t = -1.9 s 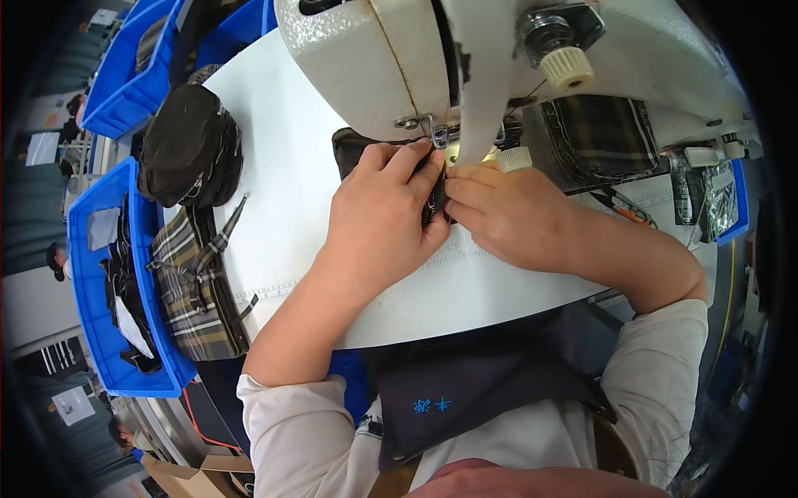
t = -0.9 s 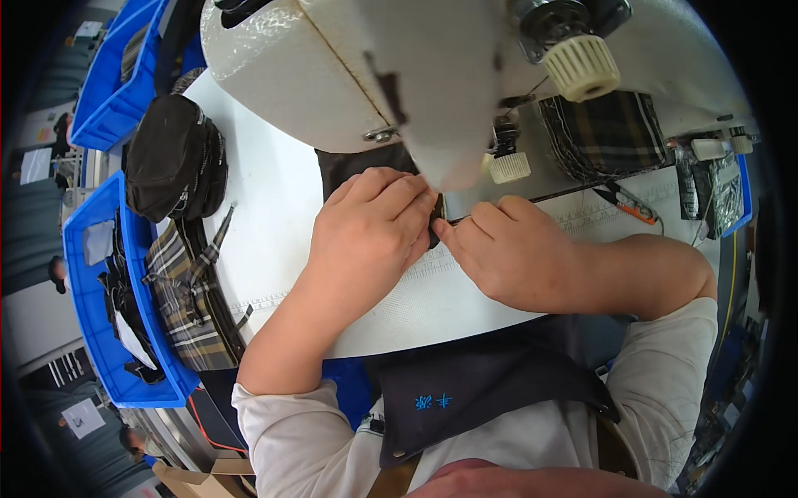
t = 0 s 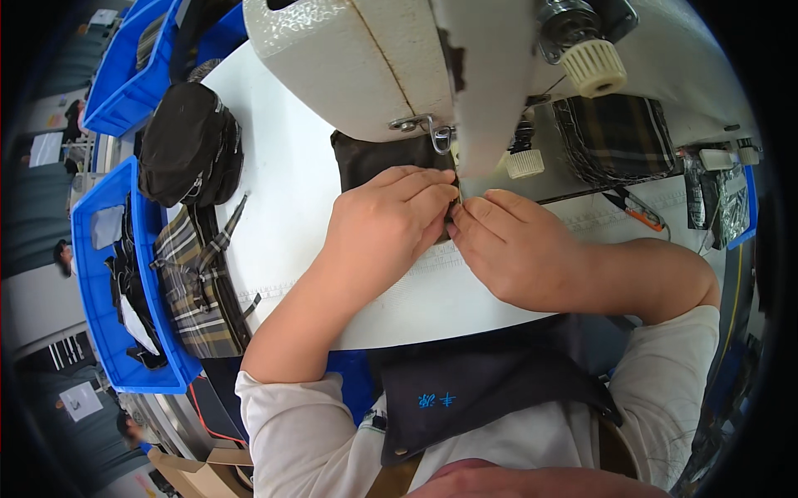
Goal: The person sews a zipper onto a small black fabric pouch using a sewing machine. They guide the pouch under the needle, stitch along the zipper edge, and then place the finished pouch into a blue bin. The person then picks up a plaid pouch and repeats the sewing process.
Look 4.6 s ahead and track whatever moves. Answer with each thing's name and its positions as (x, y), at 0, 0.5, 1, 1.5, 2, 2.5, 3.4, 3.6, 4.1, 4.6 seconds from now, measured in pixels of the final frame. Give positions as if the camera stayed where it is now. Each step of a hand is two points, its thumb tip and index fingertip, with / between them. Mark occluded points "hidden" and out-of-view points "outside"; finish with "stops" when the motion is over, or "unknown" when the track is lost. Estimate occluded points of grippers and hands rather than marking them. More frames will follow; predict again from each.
small black zippered fabric pouch: (395, 186) (383, 172) (388, 182) (388, 180) (388, 182) (387, 171) (384, 174) (385, 172) (383, 168) (378, 155)
left hand: (436, 207)/(448, 190) (413, 180)/(420, 169) (407, 200)/(398, 185) (420, 182)/(413, 173) (426, 199)/(437, 182) (426, 196)/(445, 180) (419, 192)/(436, 173) (420, 189)/(439, 169) (421, 192)/(440, 175) (424, 188)/(443, 167)
right hand: (478, 253)/(467, 229) (472, 225)/(458, 202) (470, 218)/(451, 190) (468, 222)/(449, 195) (470, 232)/(461, 217) (474, 230)/(464, 213) (468, 228)/(460, 212) (468, 229)/(461, 213) (467, 229)/(458, 213) (476, 224)/(464, 205)

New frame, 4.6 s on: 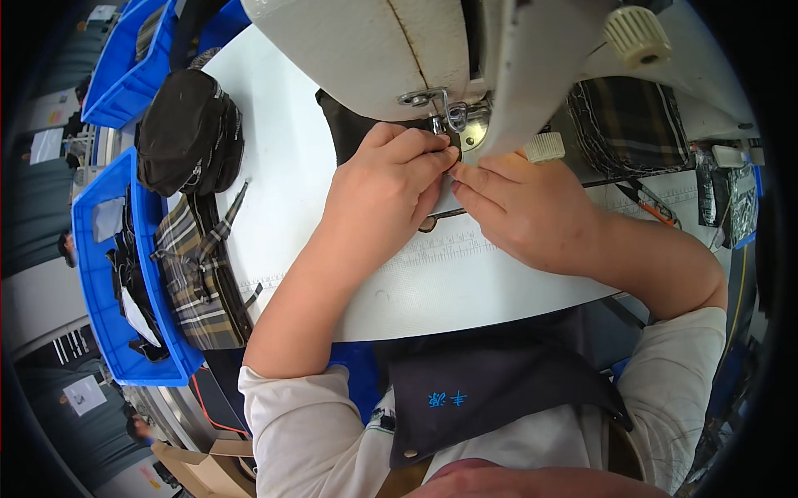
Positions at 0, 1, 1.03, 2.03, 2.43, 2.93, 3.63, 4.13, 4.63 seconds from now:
small black zippered fabric pouch: (384, 139) (378, 133) (376, 132) (372, 132) (369, 131) (365, 128) (378, 160) (380, 166) (375, 156)
left hand: (432, 173)/(451, 152) (426, 171)/(447, 145) (427, 170)/(448, 143) (422, 163)/(444, 140) (422, 165)/(442, 137) (425, 154)/(433, 137) (410, 186)/(430, 154) (403, 175)/(420, 146) (417, 160)/(423, 150)
right hand: (485, 213)/(473, 192) (484, 203)/(466, 179) (484, 202)/(467, 179) (474, 206)/(449, 178) (474, 204)/(450, 176) (465, 218)/(439, 184) (474, 226)/(457, 207) (467, 230)/(457, 209) (463, 225)/(457, 210)

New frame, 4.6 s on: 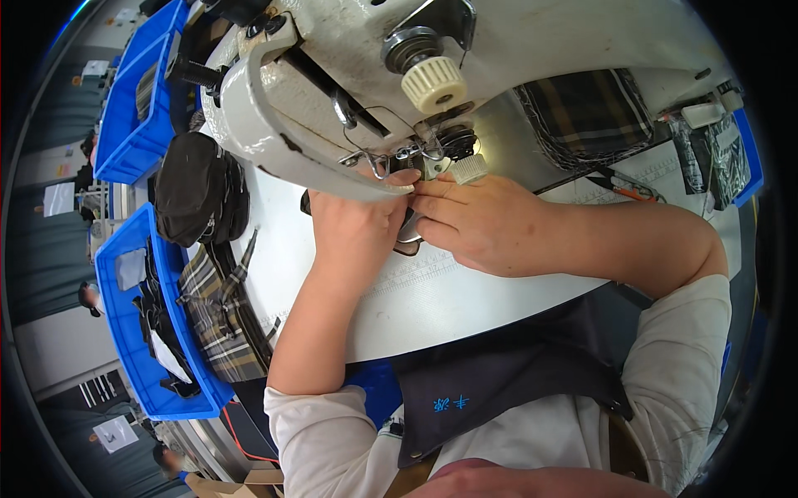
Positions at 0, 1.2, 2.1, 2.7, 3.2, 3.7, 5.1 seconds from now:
small black zippered fabric pouch: (360, 194) (369, 204) (371, 202) (372, 210) (375, 206) (376, 204) (369, 199)
left hand: (399, 192)/(401, 183) (418, 205)/(427, 188) (412, 222)/(420, 200) (419, 213)/(424, 197) (420, 211)/(422, 196) (426, 205)/(427, 199) (419, 194)/(418, 188)
right hand: (448, 244)/(439, 231) (461, 253)/(451, 239) (461, 243)/(453, 231) (464, 240)/(458, 230) (470, 236)/(448, 216) (476, 228)/(447, 207) (466, 212)/(444, 192)

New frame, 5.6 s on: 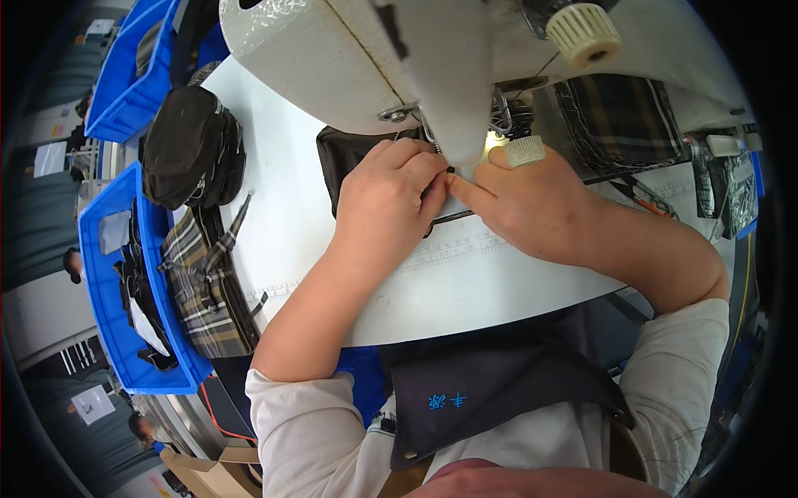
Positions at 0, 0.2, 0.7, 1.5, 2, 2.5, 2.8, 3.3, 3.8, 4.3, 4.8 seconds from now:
small black zippered fabric pouch: (382, 172) (378, 169) (376, 168) (373, 156) (372, 146) (370, 149) (370, 157) stops
left hand: (438, 178)/(441, 163) (437, 169)/(440, 153) (432, 169)/(432, 158) (424, 160)/(426, 145) (404, 134)/(409, 123) (395, 154)/(415, 137) (418, 163)/(415, 137) (411, 152)/(419, 137) (418, 157)/(421, 147) (420, 168)/(435, 152) (423, 168)/(434, 150)
right hand: (482, 202)/(465, 183) (483, 196)/(466, 179) (480, 198)/(460, 176) (481, 188)/(460, 169) (477, 193)/(445, 168) (466, 196)/(450, 177) (464, 199)/(452, 188) (462, 201)/(455, 192) (465, 208)/(456, 193) (469, 208)/(457, 192) (479, 206)/(451, 183)

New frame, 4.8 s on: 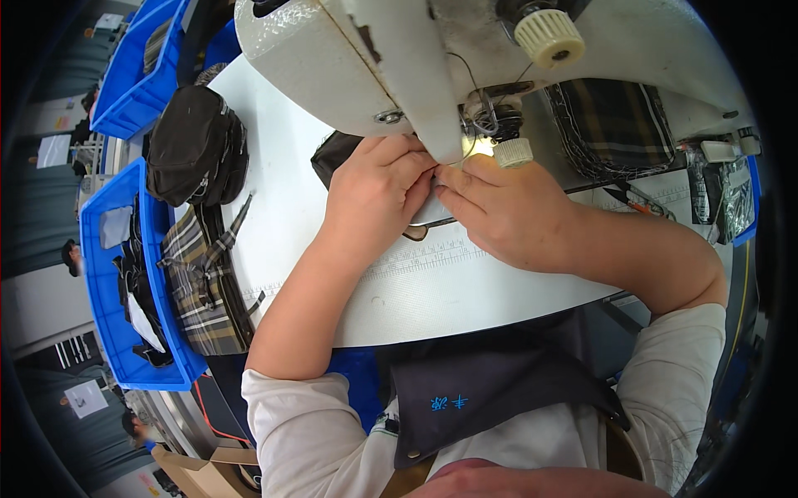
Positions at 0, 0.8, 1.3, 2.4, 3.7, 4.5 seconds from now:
small black zippered fabric pouch: (373, 159) (375, 164) (379, 175) (381, 185) (405, 189) (401, 183)
left hand: (422, 173)/(433, 156) (422, 176)/(435, 159) (432, 173)/(436, 151) (425, 167)/(434, 146) (441, 195)/(440, 153) (418, 228)/(430, 210)
right hand: (476, 212)/(449, 188) (476, 215)/(459, 196) (473, 208)/(461, 191) (473, 205)/(450, 180) (482, 198)/(478, 189) (484, 234)/(473, 227)

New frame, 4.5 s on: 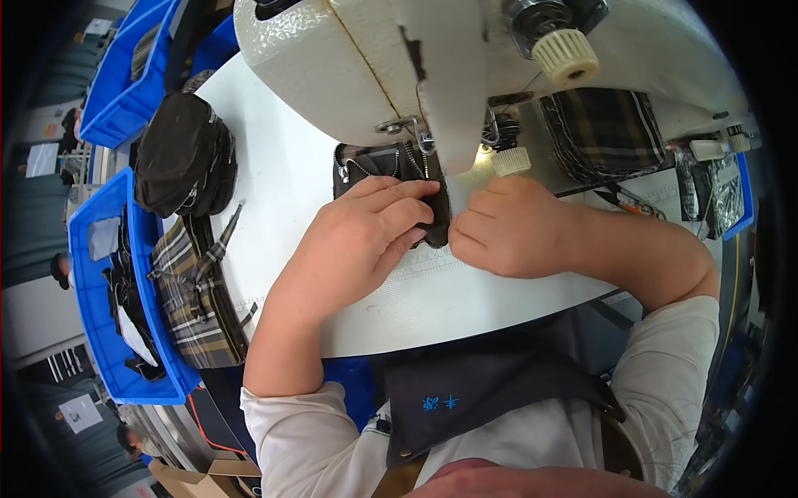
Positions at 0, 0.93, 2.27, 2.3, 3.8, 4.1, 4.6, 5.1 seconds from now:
small black zippered fabric pouch: (393, 190) (395, 195) (392, 177) (392, 177) (376, 179) (370, 178) (288, 275) hidden
left hand: (412, 235)/(423, 217) (432, 238)/(451, 206) (430, 214)/(438, 175) (430, 214)/(438, 174) (394, 180)/(394, 165) (343, 191)/(316, 180) (240, 287)/(236, 270) (220, 194)/(229, 184)
right hand: (477, 239)/(466, 233) (474, 235)/(475, 228) (476, 195)/(466, 180) (476, 195)/(467, 183) (469, 181)/(467, 172) (471, 185)/(463, 174) (472, 249)/(463, 237) (470, 253)/(467, 243)

